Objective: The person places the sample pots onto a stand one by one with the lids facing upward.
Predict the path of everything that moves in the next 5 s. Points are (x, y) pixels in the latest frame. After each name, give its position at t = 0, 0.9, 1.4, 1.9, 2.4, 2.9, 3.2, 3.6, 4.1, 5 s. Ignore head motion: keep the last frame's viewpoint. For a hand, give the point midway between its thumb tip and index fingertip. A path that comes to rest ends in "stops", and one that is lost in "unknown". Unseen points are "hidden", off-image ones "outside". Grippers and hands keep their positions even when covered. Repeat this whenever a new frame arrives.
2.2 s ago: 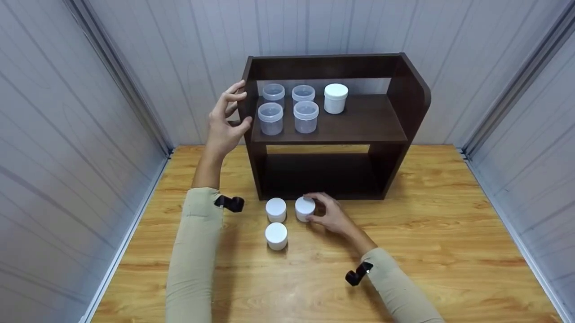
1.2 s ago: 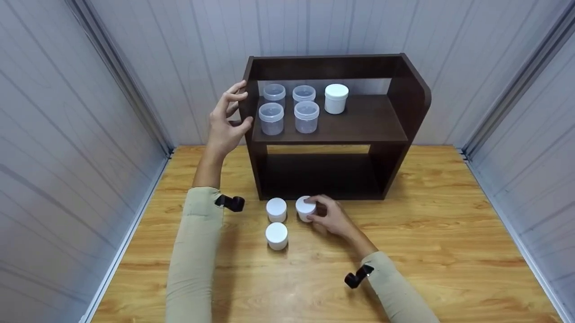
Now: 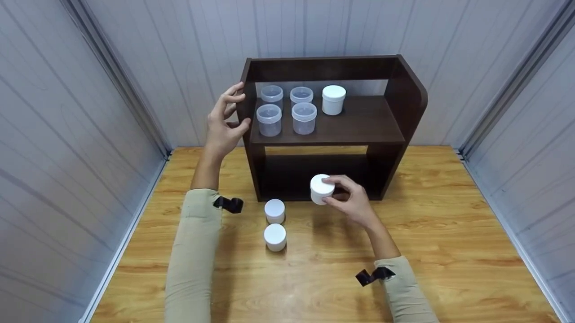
white lidded sample pot: (322, 189) (342, 142) (342, 124) (341, 117) stops
right hand: (321, 189) (341, 142) (340, 122) (339, 115) (337, 115) (335, 117) (338, 117) (342, 122) (349, 139) (326, 186)

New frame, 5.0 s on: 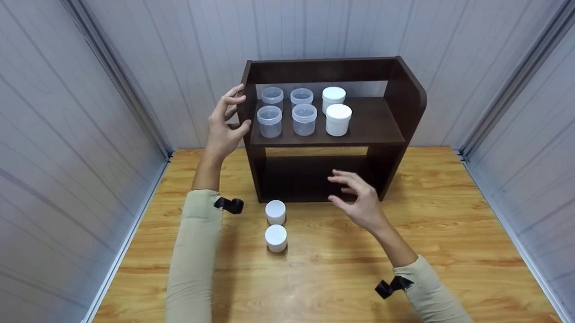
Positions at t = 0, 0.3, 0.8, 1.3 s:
right hand: (326, 187) (317, 201) (297, 227) (281, 241)

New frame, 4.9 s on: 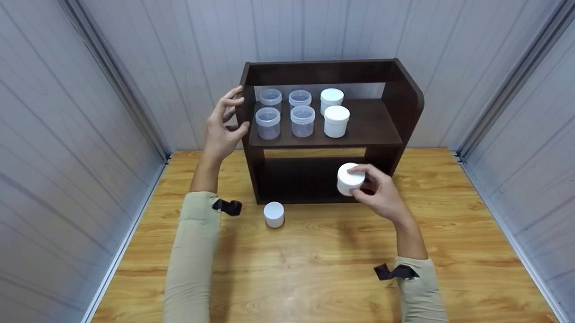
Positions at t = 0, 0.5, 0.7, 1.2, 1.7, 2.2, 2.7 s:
white lidded sample pot: (350, 179) (364, 155) (370, 143) (373, 121) (371, 105) (368, 100) (368, 101)
right hand: (348, 181) (361, 156) (367, 143) (368, 119) (368, 102) (364, 96) (364, 98)

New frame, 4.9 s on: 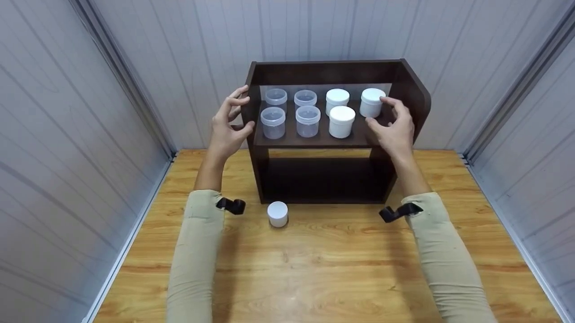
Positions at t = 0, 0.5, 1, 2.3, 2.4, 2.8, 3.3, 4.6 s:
right hand: (371, 107) (375, 117) (378, 133) (334, 189) (330, 191) (315, 197) (302, 202) (277, 212)

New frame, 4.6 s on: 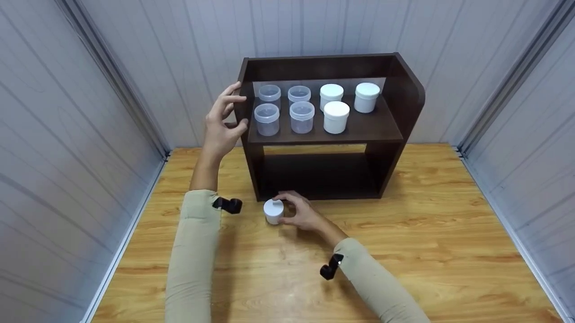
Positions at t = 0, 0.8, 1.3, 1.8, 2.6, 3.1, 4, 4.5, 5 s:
white lidded sample pot: (274, 212) (273, 211) (275, 211) (281, 205) (307, 194) (332, 180) (370, 152) (374, 132) (374, 117)
right hand: (273, 209) (272, 212) (272, 211) (279, 206) (305, 194) (330, 182) (370, 154) (373, 131) (373, 116)

